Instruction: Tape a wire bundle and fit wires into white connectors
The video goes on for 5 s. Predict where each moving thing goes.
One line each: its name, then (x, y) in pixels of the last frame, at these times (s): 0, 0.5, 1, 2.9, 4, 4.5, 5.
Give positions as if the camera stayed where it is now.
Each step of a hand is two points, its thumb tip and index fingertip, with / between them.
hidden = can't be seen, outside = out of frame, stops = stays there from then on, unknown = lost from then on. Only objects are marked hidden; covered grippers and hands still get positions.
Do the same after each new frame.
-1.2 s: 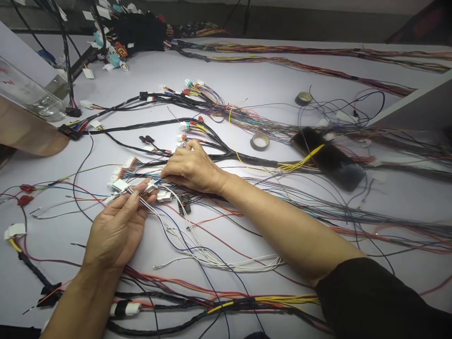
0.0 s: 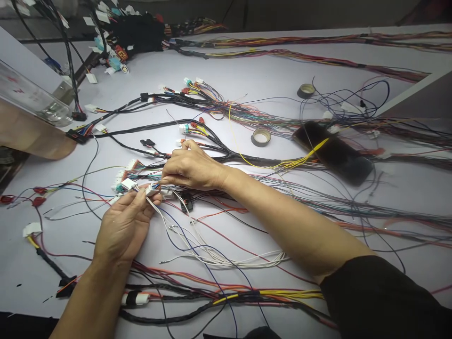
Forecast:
white connector with white and blue wires: (129, 184) (129, 184) (127, 186) hidden (122, 241) (139, 251) (129, 245)
white wire with metal terminal: hidden hidden hidden (283, 282) (268, 199) (244, 229) (275, 219)
right hand: (160, 182)/(169, 182) (163, 185)/(169, 187) (164, 188)/(166, 188) (276, 266)/(270, 262) (261, 195)/(259, 193) (226, 228)/(231, 227) (262, 221)/(259, 220)

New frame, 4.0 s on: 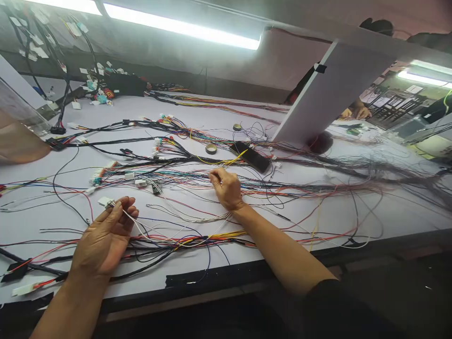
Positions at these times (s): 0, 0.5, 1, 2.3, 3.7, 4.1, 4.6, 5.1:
white connector with white and blue wires: (107, 202) (120, 206) (114, 203) (99, 210) (93, 209) (108, 210) (112, 210) (115, 209)
white wire with metal terminal: (214, 179) (197, 191) (217, 189) (147, 205) (145, 206) (144, 211) stops
left hand: (122, 205)/(125, 201) (132, 205)/(135, 202) (127, 204)/(127, 202) (112, 209)/(117, 203) (90, 206)/(105, 198) (105, 207)/(112, 199) (110, 214)/(115, 202) (116, 203)/(118, 199)
right hand: (209, 175)/(209, 177) (185, 189)/(189, 192) (209, 190)/(209, 192) (139, 204)/(139, 207) (139, 207)/(140, 212) (138, 211)/(137, 216) stops

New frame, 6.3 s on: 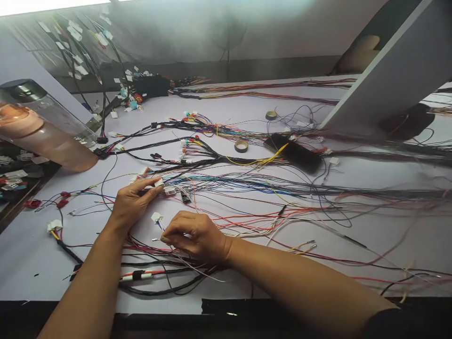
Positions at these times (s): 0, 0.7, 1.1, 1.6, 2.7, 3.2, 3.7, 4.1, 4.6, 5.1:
white wire with metal terminal: (168, 239) (168, 240) (168, 240) (168, 240) (168, 241) (168, 242) (168, 241) (168, 241) (168, 240) (176, 182)
left hand: (163, 188)/(162, 178) (161, 183)/(161, 177) (160, 177)/(160, 183) (162, 182)/(161, 184) (165, 186)/(169, 184) (163, 186)/(168, 181) (164, 184)/(164, 187) (167, 186)/(163, 193) (163, 185)/(167, 185) (160, 182)/(162, 191)
right hand: (162, 242)/(164, 244) (163, 242)/(164, 244) (163, 243)/(164, 244) (163, 242)/(164, 245) (163, 243)/(163, 246) (163, 243)/(163, 246) (163, 243)/(163, 246) (163, 244)/(163, 245) (162, 243)/(164, 245) (170, 188)/(167, 189)

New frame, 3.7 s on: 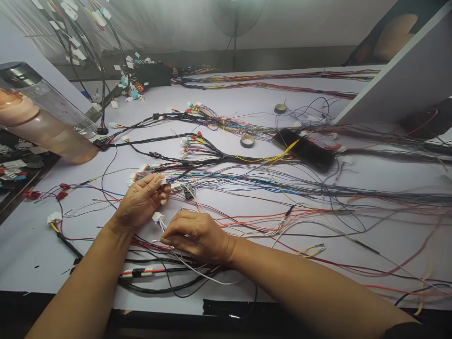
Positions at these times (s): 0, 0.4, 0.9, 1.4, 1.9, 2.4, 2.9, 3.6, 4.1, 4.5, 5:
white wire with metal terminal: (168, 240) (168, 240) (168, 238) (177, 177) stops
left hand: (165, 180)/(165, 183) (168, 182)/(164, 189) (164, 180)/(168, 180) (161, 177)/(162, 187) (161, 176)/(164, 175) (165, 174)/(164, 191) (165, 175)/(163, 194) (164, 177)/(166, 189) (164, 177)/(164, 191) (165, 177)/(166, 189) (163, 177)/(165, 185)
right hand: (163, 242)/(163, 245) (163, 243)/(163, 244) (162, 242)/(164, 244) (171, 184)/(168, 184) (175, 178)/(175, 179) (174, 179)/(174, 178) (173, 178)/(172, 178) (174, 182)/(174, 180) (174, 182)/(176, 182) (175, 182)/(176, 182) (176, 179)/(173, 178)

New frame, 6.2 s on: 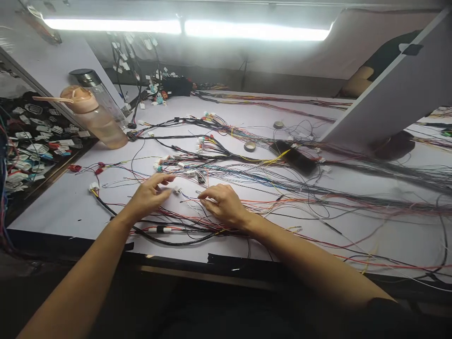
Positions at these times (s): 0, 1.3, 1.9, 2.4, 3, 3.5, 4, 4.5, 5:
white wire with metal terminal: (203, 198) (198, 190) (198, 192) (197, 192) (199, 192) (201, 190) (203, 187) (197, 189) (199, 191)
left hand: (174, 189)/(176, 178) (176, 180)/(176, 169) (184, 168)/(182, 166) (186, 165)/(184, 168) (186, 165)/(184, 167) (175, 197)/(177, 185) (184, 190)/(186, 186) (180, 196)/(184, 189) (182, 197)/(186, 191)
right hand: (200, 202)/(198, 201) (194, 191)/(194, 192) (194, 191)/(195, 193) (194, 191)/(196, 193) (196, 190)/(197, 192) (196, 189)/(197, 191) (198, 185)/(198, 187) (189, 185)/(187, 188) (193, 186)/(193, 191)

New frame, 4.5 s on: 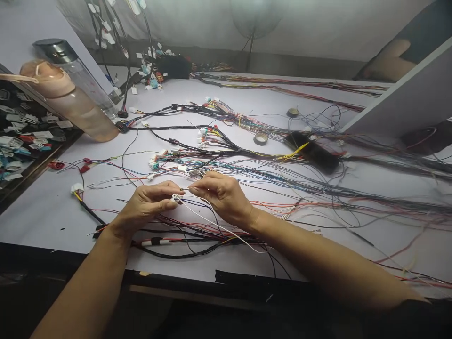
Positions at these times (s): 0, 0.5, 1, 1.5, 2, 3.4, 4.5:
white wire with metal terminal: (200, 194) (203, 197) (203, 199) (203, 201) (203, 202) (205, 206) (203, 199)
right hand: (190, 190)/(187, 193) (195, 191)/(195, 196) (195, 191)/(198, 199) (193, 194)/(195, 201) (190, 199)/(190, 200) (193, 200)/(193, 202) (193, 196)/(192, 198)

